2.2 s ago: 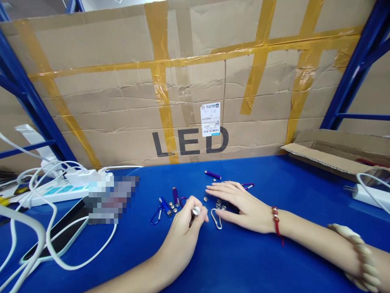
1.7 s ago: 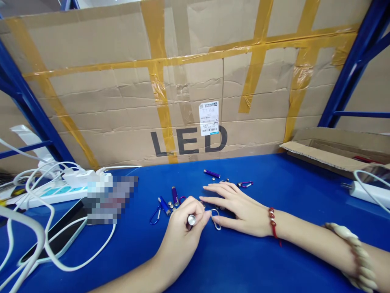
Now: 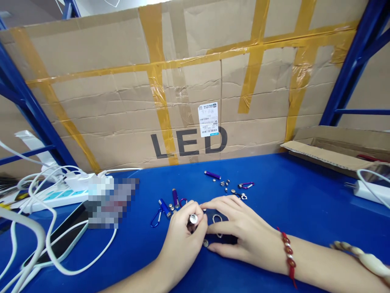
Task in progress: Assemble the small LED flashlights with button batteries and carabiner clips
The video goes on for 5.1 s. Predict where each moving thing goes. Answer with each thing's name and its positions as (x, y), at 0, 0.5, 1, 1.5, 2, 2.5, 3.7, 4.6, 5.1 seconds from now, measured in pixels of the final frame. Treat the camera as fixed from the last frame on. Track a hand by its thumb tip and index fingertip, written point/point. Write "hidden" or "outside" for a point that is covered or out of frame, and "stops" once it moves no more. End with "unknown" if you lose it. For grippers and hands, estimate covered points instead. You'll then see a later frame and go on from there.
black flashlight body: (193, 222) (194, 222) (191, 217) (193, 217) (193, 217) (208, 231) (200, 225) (199, 230) (204, 229)
silver button battery: (206, 243) (205, 246) (206, 247) (207, 246) (214, 233) (212, 230) hidden hidden hidden
silver button battery: hidden hidden hidden hidden hidden hidden hidden (226, 179) (209, 217)
left hand: (204, 213)/(195, 225) (206, 213)/(195, 226) (203, 211)/(195, 222) (205, 211)/(197, 223) (206, 212)/(198, 222) (217, 236)/(216, 236) (211, 224)/(203, 230) (214, 227)/(201, 236) (212, 230)/(211, 237)
right hand: (209, 249)/(202, 238) (208, 250)/(201, 244) (210, 253)/(201, 248) (208, 257)/(196, 241) (210, 241)/(214, 236) (216, 224)/(212, 223) (233, 181)/(225, 179) (231, 181)/(226, 182) (212, 218)/(207, 217)

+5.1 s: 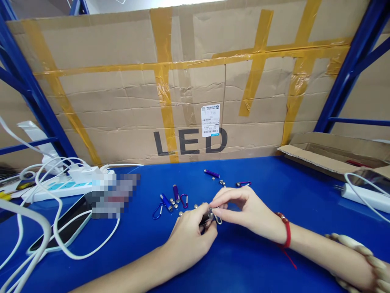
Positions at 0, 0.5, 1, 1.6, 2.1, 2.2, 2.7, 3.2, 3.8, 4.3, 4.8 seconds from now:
black flashlight body: (205, 221) (206, 225) (192, 207) (189, 203) (192, 206) (191, 206) (192, 207) (192, 206) (196, 209) (198, 211) (193, 209)
purple carabiner clip: (244, 185) (244, 185) (244, 185) (244, 185) (244, 185) (244, 185) (244, 185) (243, 181) (218, 220) (218, 221) (215, 210)
left hand: (212, 222)/(211, 227) (213, 223)/(215, 228) (204, 203)/(198, 210) (200, 199)/(196, 205) (203, 202)/(198, 208) (203, 202)/(198, 208) (204, 202)/(198, 208) (205, 203)/(197, 208) (212, 204)/(203, 212) (212, 208)/(204, 212) (206, 202)/(199, 212)
right hand: (213, 209)/(209, 208) (212, 215)/(208, 214) (220, 196)/(215, 195) (222, 205)/(214, 183) (232, 183)/(233, 182) (229, 182)/(232, 180) (247, 178)/(242, 179) (240, 178)/(238, 181) (221, 216)/(220, 221) (219, 222)/(222, 222) (218, 216)/(209, 207)

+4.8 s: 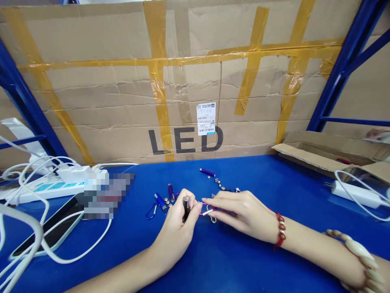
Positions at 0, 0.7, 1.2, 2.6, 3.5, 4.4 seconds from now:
black flashlight body: (186, 208) (193, 217) (190, 217) (176, 199) (191, 209) (185, 201)
purple carabiner clip: (207, 209) (207, 216) (210, 207) (230, 182) hidden hidden
silver flashlight end cap: hidden hidden (202, 210) (196, 198) (216, 198) (223, 186)
left hand: (200, 201)/(192, 212) (206, 214)/(198, 224) (202, 209)/(198, 219) (203, 199)/(181, 196) (216, 207)/(196, 210) (193, 194)/(198, 209)
right hand: (211, 215)/(203, 206) (211, 222)/(212, 227) (216, 209)/(210, 209) (228, 179)/(225, 181) (219, 197)/(217, 199) (224, 184)/(225, 184)

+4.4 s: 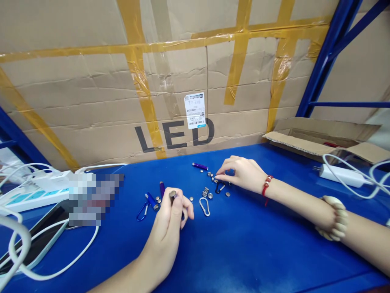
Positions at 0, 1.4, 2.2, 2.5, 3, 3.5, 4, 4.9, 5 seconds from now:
black flashlight body: (173, 200) (190, 208) (199, 220) (196, 214) (192, 212) (196, 221) (195, 219) (202, 224) (202, 222)
silver flashlight end cap: (215, 179) (205, 197) (207, 217) (206, 210) (204, 206) (209, 219) (205, 214) (207, 218) (206, 217)
left hand: (181, 193)/(187, 207) (199, 206)/(206, 207) (202, 220)/(217, 215) (200, 212)/(214, 205) (202, 209)/(212, 210) (202, 219)/(202, 228) (200, 216)/(202, 227) (199, 222)/(205, 237) (199, 221)/(208, 232)
right hand: (216, 177)/(217, 177) (205, 193)/(203, 193) (208, 231)/(212, 221) (203, 217)/(213, 218) (207, 206)/(206, 204) (203, 219)/(210, 219) (199, 218)/(214, 220) (199, 219)/(217, 237) (200, 213)/(217, 235)

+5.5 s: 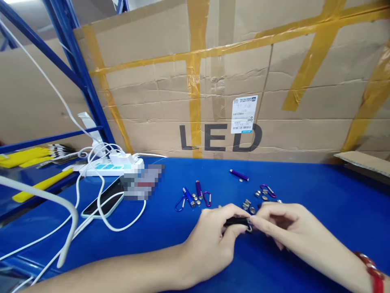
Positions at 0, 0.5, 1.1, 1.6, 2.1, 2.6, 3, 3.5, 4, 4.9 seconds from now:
black flashlight body: (236, 221) (233, 222) (239, 230) (240, 233) (240, 233) (239, 228) (235, 222) (234, 222) (241, 234) (240, 233)
silver flashlight end cap: (249, 221) (248, 221) (253, 232) (254, 234) (255, 233) (253, 228) (248, 221) (249, 221) (255, 236) (255, 234)
left hand: (244, 224)/(262, 223) (240, 225)/(255, 224) (245, 233)/(253, 238) (243, 236)/(250, 238) (243, 235)/(251, 237) (245, 230)/(267, 233) (244, 224)/(254, 227) (244, 221)/(250, 226) (243, 236)/(249, 239) (243, 236)/(258, 236)
right hand: (247, 222)/(257, 234) (246, 222)/(250, 225) (248, 230)/(256, 238) (249, 242)/(263, 245) (250, 239)/(271, 246) (248, 231)/(269, 243) (245, 222)/(255, 225) (248, 220)/(250, 219) (248, 239)/(255, 236) (250, 241)/(269, 245)

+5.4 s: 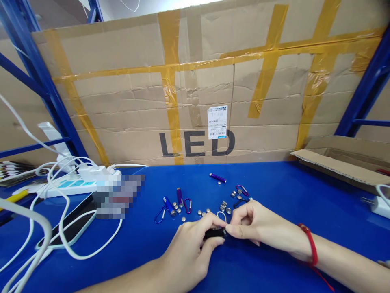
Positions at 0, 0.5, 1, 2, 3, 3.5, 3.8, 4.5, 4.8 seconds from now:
black flashlight body: (214, 234) (223, 253) (218, 243) (209, 226) stops
silver flashlight end cap: (225, 232) (235, 253) (229, 242) (226, 204) hidden hidden hidden hidden hidden
left hand: (220, 236)/(231, 234) (226, 258)/(232, 258) (220, 251)/(228, 248) (218, 224)/(224, 211) (219, 221)/(226, 218) stops
right hand: (222, 239)/(236, 240) (230, 263)/(237, 255) (222, 247)/(234, 244) (226, 199)/(233, 209) (241, 189)/(250, 194) (247, 199)/(241, 196) (247, 197)/(238, 197) (244, 198)/(236, 198) (245, 197)/(234, 197)

